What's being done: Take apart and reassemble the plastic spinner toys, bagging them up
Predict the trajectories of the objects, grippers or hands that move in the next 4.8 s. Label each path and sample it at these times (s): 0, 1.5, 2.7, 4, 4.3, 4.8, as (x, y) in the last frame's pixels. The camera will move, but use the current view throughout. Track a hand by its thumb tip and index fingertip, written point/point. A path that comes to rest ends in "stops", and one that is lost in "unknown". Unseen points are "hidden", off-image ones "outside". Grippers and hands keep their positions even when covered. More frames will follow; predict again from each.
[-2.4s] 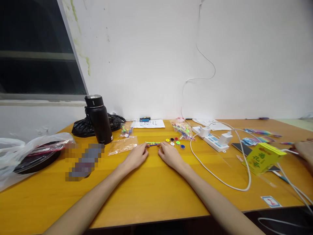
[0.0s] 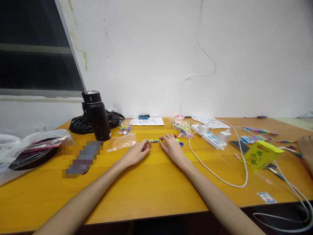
yellow plastic spinner toy: (154, 140) (153, 141) (152, 142) (148, 136) stops
left hand: (150, 147)/(152, 147) (149, 141)/(148, 141) (150, 147)/(155, 146) (148, 137)/(146, 135) (150, 139)/(150, 133) (151, 139)/(151, 133)
right hand: (161, 142)/(159, 140) (160, 144)/(157, 143) (159, 144)/(157, 145) (154, 141)/(153, 142) stops

